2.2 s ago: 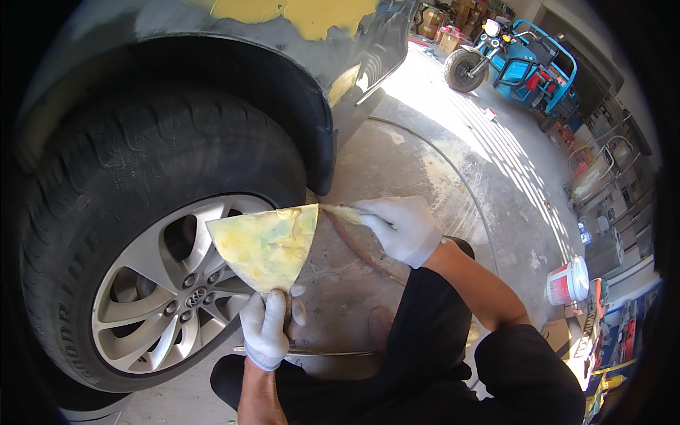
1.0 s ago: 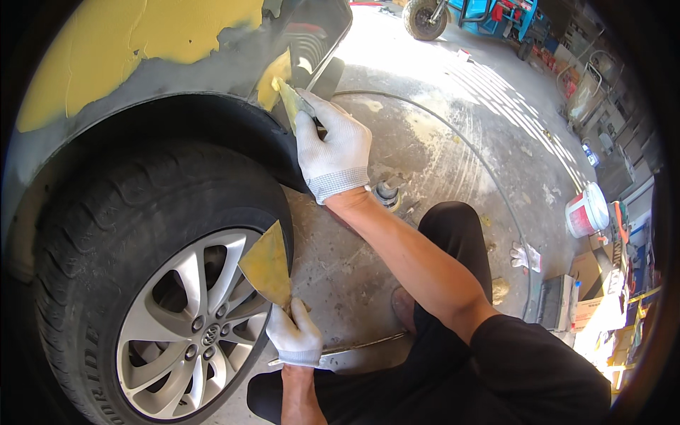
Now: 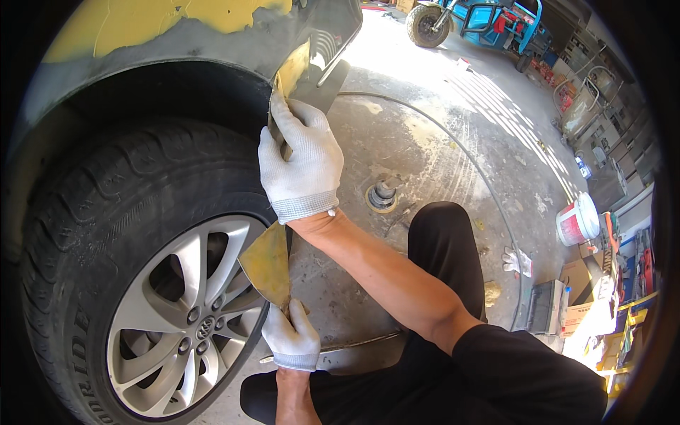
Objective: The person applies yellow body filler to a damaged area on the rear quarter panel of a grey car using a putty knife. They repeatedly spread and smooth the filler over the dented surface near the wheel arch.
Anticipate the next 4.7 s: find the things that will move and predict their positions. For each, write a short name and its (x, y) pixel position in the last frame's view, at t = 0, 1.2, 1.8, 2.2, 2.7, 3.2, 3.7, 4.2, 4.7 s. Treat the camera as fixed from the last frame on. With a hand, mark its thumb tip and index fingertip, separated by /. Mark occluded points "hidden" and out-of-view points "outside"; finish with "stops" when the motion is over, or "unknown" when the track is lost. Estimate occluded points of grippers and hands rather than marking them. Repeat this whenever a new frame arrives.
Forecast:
triangular putty knife with handle: (269, 266) (287, 272) (286, 262) (285, 264) (288, 265) (291, 265) (289, 262) (343, 268) (294, 267)
rectangular metal filler spreader: (278, 106) (323, 226) (309, 117) (291, 107) (292, 97) (305, 84) (337, 89) (326, 214) (341, 228)
left hand: (292, 300)/(296, 301) (291, 307)/(316, 315) (294, 297)/(318, 304) (292, 297)/(316, 310) (295, 297)/(318, 306) (297, 296)/(319, 306) (295, 294)/(320, 306) (327, 299)/(355, 321) (287, 304)/(323, 324)
right hand: (274, 137)/(277, 94) (360, 225)/(334, 224) (313, 98)/(308, 98) (296, 87)/(290, 90) (299, 80)/(295, 81) (313, 64)/(311, 64) (354, 64)/(333, 65) (280, 186)/(285, 213) (306, 212)/(313, 213)

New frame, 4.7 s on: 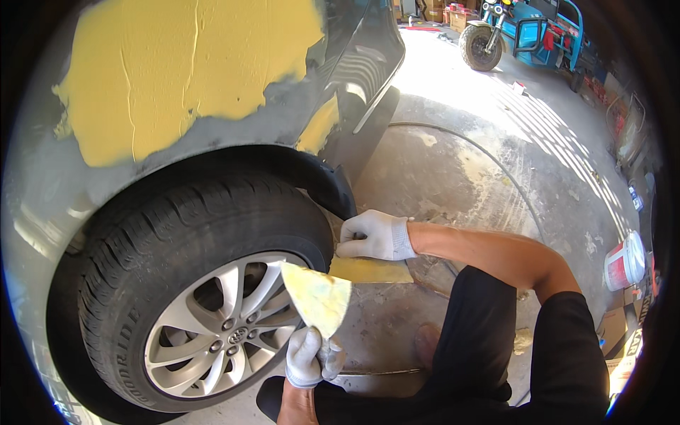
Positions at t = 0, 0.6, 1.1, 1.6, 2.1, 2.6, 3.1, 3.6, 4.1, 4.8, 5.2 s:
triangular putty knife with handle: (319, 300) (283, 292) (286, 298) (311, 280) (346, 289) (302, 280) (336, 281) (304, 283) (293, 285) (325, 284) (356, 303)
rectangular metal filler spreader: (370, 269) (348, 243) (336, 261) (345, 270) (362, 206) (380, 215) (348, 254) (363, 236) (357, 250) (354, 252) (364, 244)
left hand: (305, 330)/(336, 351) (313, 319)/(320, 323) (313, 314)/(319, 308) (318, 317)/(298, 286) (338, 317)/(365, 329) (301, 307)/(329, 323) (332, 310)/(356, 326) (307, 314)/(335, 335) (317, 311)/(317, 297) (325, 316)/(345, 330) (340, 333)/(355, 350)
right hand: (338, 253)/(348, 252) (356, 224)/(348, 224) (344, 249)/(337, 250) (354, 247)/(341, 248) (378, 193)/(368, 193) (388, 194)/(374, 196) (378, 252)/(356, 246) (387, 233)/(371, 228) (364, 230)/(353, 228) (380, 242)/(368, 237) (361, 227)/(350, 229)

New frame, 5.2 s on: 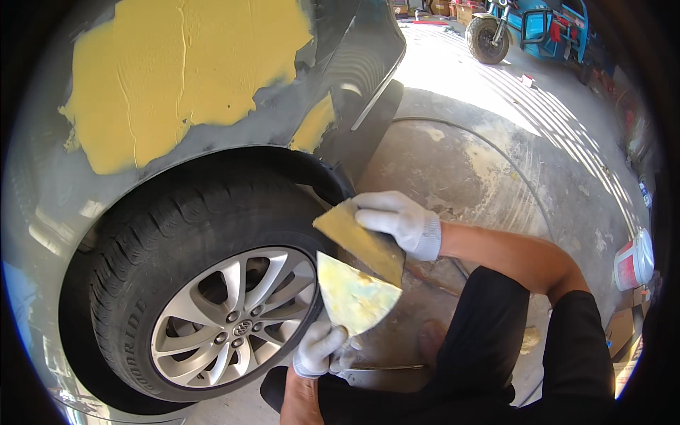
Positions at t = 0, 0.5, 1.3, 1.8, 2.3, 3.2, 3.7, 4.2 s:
triangular putty knife with handle: (354, 297) (281, 278) (314, 278) (332, 277) (327, 279) (319, 285) (314, 286) (316, 310)
rectangular metal filler spreader: (360, 240) (348, 243) (327, 267) (330, 137) (336, 102) (291, 90) (258, 110) (203, 179)
left hand: (336, 327)/(352, 344) (308, 304)/(315, 298) (322, 302)/(303, 284) (339, 306)/(340, 308) (334, 309)/(336, 313) (330, 317)/(331, 319) stops
right hand: (356, 223)/(347, 225) (357, 225)/(348, 222) (343, 243)/(331, 240) (342, 125)/(332, 122) (341, 84)/(341, 84) (281, 105)/(301, 106) (254, 144)/(269, 116) (223, 218)/(218, 179)

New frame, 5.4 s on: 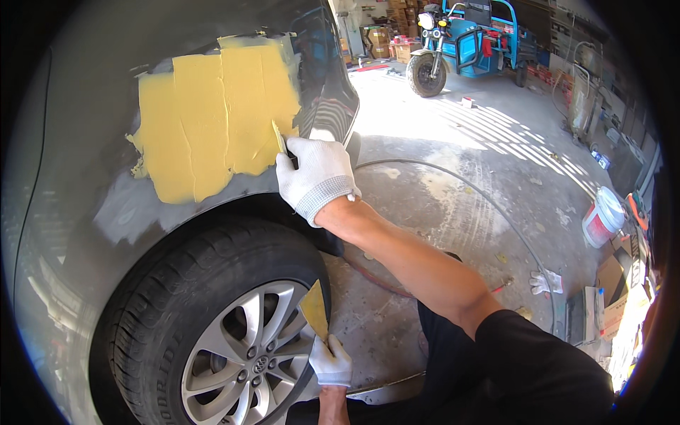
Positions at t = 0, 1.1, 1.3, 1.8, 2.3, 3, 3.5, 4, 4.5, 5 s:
triangular putty knife with handle: (314, 310) (315, 314) (320, 315) (329, 313) (297, 310) (291, 314) (290, 316) (307, 314) (327, 308) (327, 310)
rectangular metal filler spreader: (280, 142) (312, 249) (323, 290) (350, 251) (353, 275) (346, 267) (332, 262) (332, 253) (329, 199) (315, 152)
left hand: (330, 336)/(333, 341) (320, 338)/(344, 342) (320, 339)/(347, 347) (328, 339)/(352, 351) (314, 335)/(333, 342) (321, 330)/(321, 322) (325, 331)/(328, 326) (338, 334)/(344, 335) (351, 333)/(355, 328) (347, 333)/(349, 328)
right hand: (281, 156)/(289, 155) (325, 244)/(315, 238) (343, 279)/(326, 277) (350, 244)/(341, 245) (343, 264)/(341, 267) (346, 257)/(344, 256) (356, 272)/(338, 272) (357, 276)/(334, 268) (351, 209)/(339, 201) (337, 151)/(331, 147)

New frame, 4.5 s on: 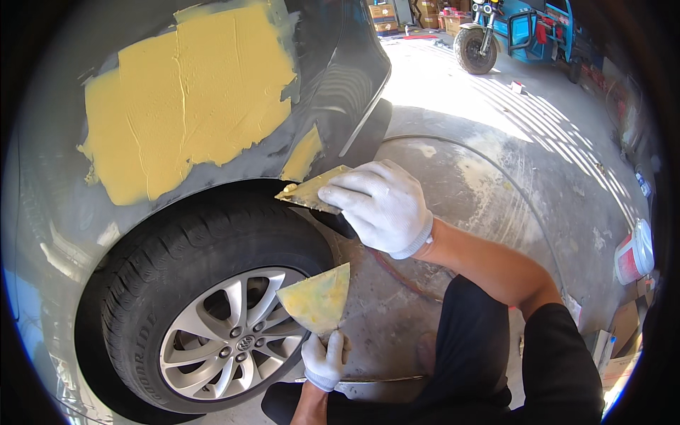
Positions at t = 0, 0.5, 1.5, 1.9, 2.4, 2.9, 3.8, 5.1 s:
triangular putty knife with handle: (318, 301) (320, 300) (335, 298) (336, 299) (337, 297) (336, 297) (337, 294) (316, 305)
rectangular metal filler spreader: (317, 190) (307, 131) (301, 90) (299, 69) (308, 58) (296, 77) outside (380, 277)
left hand: (336, 332)/(343, 327) (336, 330)/(340, 323) (343, 327)/(346, 322) (345, 326)/(347, 328) (345, 325)/(347, 329) (345, 325)/(348, 331) (344, 323)/(348, 319) (303, 338)/(334, 358)
right hand: (345, 205)/(327, 195) (335, 131)/(328, 125) (311, 74)/(305, 70) (300, 54)/(294, 44) (316, 42)/(311, 38) (296, 65)/(291, 59) outside (348, 265)/(348, 259)

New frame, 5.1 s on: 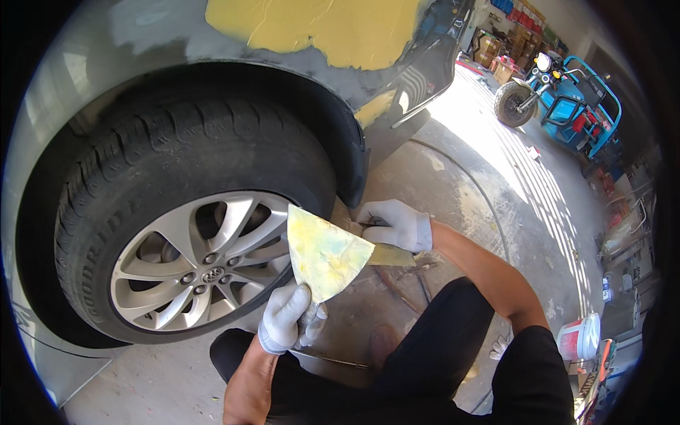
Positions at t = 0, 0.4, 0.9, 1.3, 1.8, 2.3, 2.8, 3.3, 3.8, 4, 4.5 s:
triangular putty knife with handle: (324, 255) (356, 270) (269, 233) (272, 245) (284, 243) (292, 247) (295, 254) (284, 266) (282, 263) stops
rectangular metal filler spreader: (385, 251) (366, 238) (369, 215) (326, 250) (317, 256) (283, 133) (219, 14) (171, 15) (139, 42) (119, 62) outside
left hand: (302, 286)/(320, 319) (328, 293)/(339, 322) (289, 274)/(295, 269) (292, 274)/(286, 257) (309, 278)/(273, 247) (299, 278)/(296, 272) (297, 284)/(295, 287) (292, 287)/(291, 288) (293, 291)/(292, 285) (297, 293)/(295, 285) (287, 288)/(286, 286)
right hand: (360, 228)/(357, 223) (354, 222)/(342, 224) (370, 199)/(363, 196) (334, 225)/(329, 226) (329, 238)/(324, 241) (310, 114)/(302, 105) (232, 33)/(240, 5) (168, 53)/(181, 12) (119, 108)/(141, 53) (111, 127)/(124, 71) (191, 35)/outside

